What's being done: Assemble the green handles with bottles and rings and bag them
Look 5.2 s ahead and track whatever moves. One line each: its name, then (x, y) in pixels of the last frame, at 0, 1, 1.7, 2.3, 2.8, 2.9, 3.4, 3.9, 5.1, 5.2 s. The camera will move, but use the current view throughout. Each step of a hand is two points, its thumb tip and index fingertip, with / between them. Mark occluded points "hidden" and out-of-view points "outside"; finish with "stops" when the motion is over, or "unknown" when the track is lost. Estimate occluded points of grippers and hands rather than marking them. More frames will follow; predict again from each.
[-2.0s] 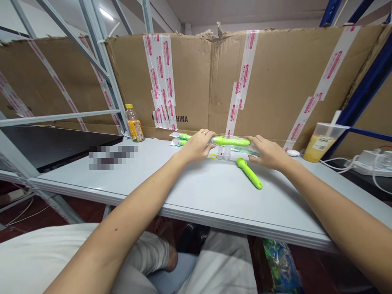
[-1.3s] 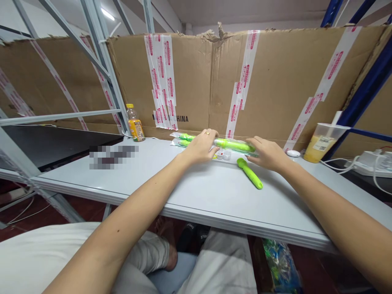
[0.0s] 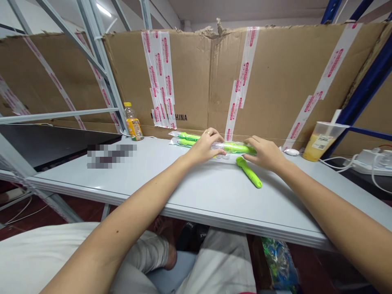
green handle with capped bottle: (234, 148) (238, 149) (241, 152) (227, 146) (224, 174) (225, 176) (225, 178) (228, 180) (227, 175) (227, 175)
clear plastic bag: (234, 149) (233, 149) (234, 151) (226, 143) (223, 175) (224, 177) (224, 179) (228, 180) (227, 177) (227, 176)
left hand: (226, 153)/(223, 144) (222, 141)/(226, 141) (228, 149)/(229, 149) (226, 130)/(222, 135) (230, 145)/(229, 145) (228, 144)/(228, 146) (225, 143)/(224, 144) (224, 146)/(222, 144) (220, 141)/(221, 140) (219, 142)/(221, 140)
right hand: (245, 154)/(244, 147) (244, 154)/(243, 146) (239, 156)/(240, 147) (218, 147)/(229, 143) (229, 141)/(231, 142) (229, 143)/(230, 143) (229, 143)/(232, 145) (229, 144)/(231, 145) (237, 144)/(235, 144) (237, 143)/(235, 144)

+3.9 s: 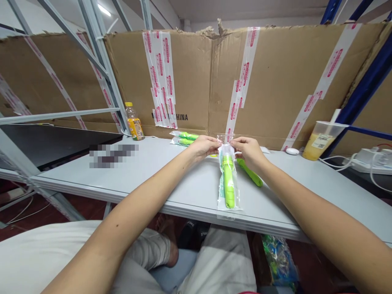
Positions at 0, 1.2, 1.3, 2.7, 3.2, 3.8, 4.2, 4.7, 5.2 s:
green handle with capped bottle: (228, 179) (228, 174) (228, 173) (230, 170) (232, 168) (230, 169) (227, 170) (231, 171) (228, 171)
clear plastic bag: (228, 179) (228, 175) (228, 175) (230, 171) (232, 170) (230, 171) (227, 171) (232, 173) (228, 173)
left hand: (225, 145)/(223, 143) (220, 141)/(222, 139) (220, 141)/(221, 139) (228, 136)/(222, 140) (226, 147)/(226, 130) (225, 134)/(223, 132) (224, 137)/(222, 136) stops
right hand: (229, 143)/(232, 144) (238, 143)/(236, 143) (237, 142)/(236, 143) (233, 137)/(238, 142) (232, 136)/(237, 142) (225, 143)/(233, 139) (229, 141)/(235, 143) (233, 139)/(235, 135) (233, 139)/(237, 139)

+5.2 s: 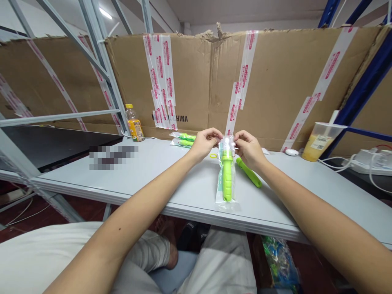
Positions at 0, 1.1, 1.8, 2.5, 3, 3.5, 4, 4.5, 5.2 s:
green handle with capped bottle: (227, 172) (225, 173) (226, 172) (228, 171) (210, 166) (180, 144) (187, 147) (189, 149) (183, 147)
clear plastic bag: (227, 174) (224, 175) (226, 174) (229, 173) (209, 167) (180, 145) (187, 147) (189, 150) (181, 148)
left hand: (225, 138)/(222, 139) (221, 141)/(222, 142) (226, 140)/(223, 144) (224, 138)/(218, 145) (217, 133)/(208, 139) (165, 135)/(162, 134) (174, 145)/(168, 141) (182, 151)/(180, 150) (213, 155)/(214, 154)
right hand: (232, 140)/(236, 140) (236, 144)/(238, 143) (230, 141)/(234, 139) (231, 139)/(236, 147) (228, 139)/(227, 146) (229, 138)/(229, 144) (227, 143)/(230, 146) (232, 144)/(233, 145) (239, 171)/(240, 162)

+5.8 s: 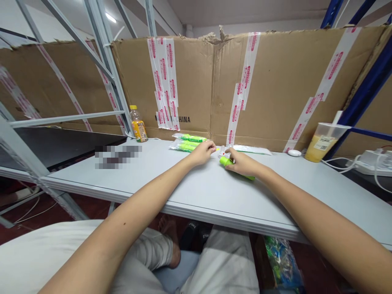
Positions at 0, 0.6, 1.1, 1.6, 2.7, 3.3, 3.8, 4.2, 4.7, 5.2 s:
green handle: (236, 168) (231, 164) (231, 164) (234, 161) (232, 159) (234, 160) (240, 157) (240, 156) (233, 155) (242, 145)
small yellow-green ring: (217, 149) (221, 153) (222, 156) (222, 151) (227, 154) (223, 148) (231, 144) (234, 142) (228, 151) (239, 142)
left hand: (214, 150)/(215, 153) (222, 151)/(217, 154) (225, 151)/(216, 158) (223, 147)/(218, 152) (227, 151)/(225, 153) (224, 144)/(219, 151) (227, 149)/(225, 148) (225, 141)/(223, 138) (227, 158)/(230, 149) (219, 148)/(224, 141)
right hand: (226, 167)/(224, 154) (225, 164)/(219, 155) (223, 167)/(220, 157) (221, 160)/(226, 153) (223, 163)/(227, 153) (224, 153)/(229, 146) (227, 147)/(234, 143) (230, 148)/(233, 143) (225, 159)/(231, 150) (234, 148)/(241, 142)

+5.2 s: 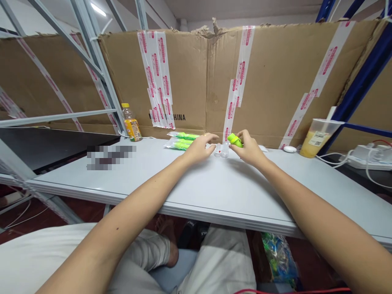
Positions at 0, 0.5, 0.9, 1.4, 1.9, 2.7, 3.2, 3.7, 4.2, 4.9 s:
green handle: (237, 143) (236, 144) (231, 147) (230, 150) (239, 140) (235, 143) (234, 146) (229, 151) stops
small white bottle: (217, 150) (217, 151) (212, 139) (221, 145) (234, 133) (229, 137) (226, 140) (221, 145) stops
clear plastic cap: (225, 151) (225, 151) (225, 151) (225, 151) (225, 151) (224, 154) (208, 136) (214, 140) (215, 141) (216, 146)
left hand: (214, 146)/(220, 139) (215, 148)/(217, 147) (210, 131)/(205, 133) (221, 140)/(214, 141) (224, 154)/(227, 140) (229, 162)/(234, 154) (215, 137)/(211, 131) (225, 149)/(217, 132) (222, 139)/(217, 132) (221, 140)/(217, 142)
right hand: (230, 146)/(236, 139) (229, 148)/(234, 142) (225, 152)/(229, 145) (221, 152)/(225, 150) (232, 138)/(233, 138) (229, 144)/(229, 143) (227, 146)/(227, 144) (219, 154)/(223, 148) (220, 150)/(223, 150) (219, 152)/(225, 153)

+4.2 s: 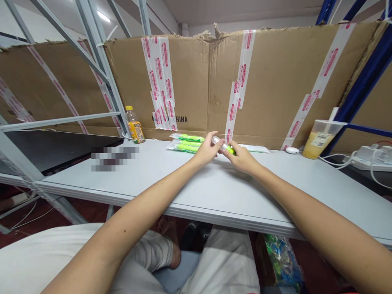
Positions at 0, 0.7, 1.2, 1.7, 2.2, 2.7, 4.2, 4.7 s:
left hand: (225, 140)/(220, 133) (223, 141)/(219, 143) (224, 143)/(219, 145) (222, 142)/(218, 146) (223, 151)/(223, 148) (219, 146)/(218, 143) (222, 159)/(220, 157) (225, 158)/(224, 150)

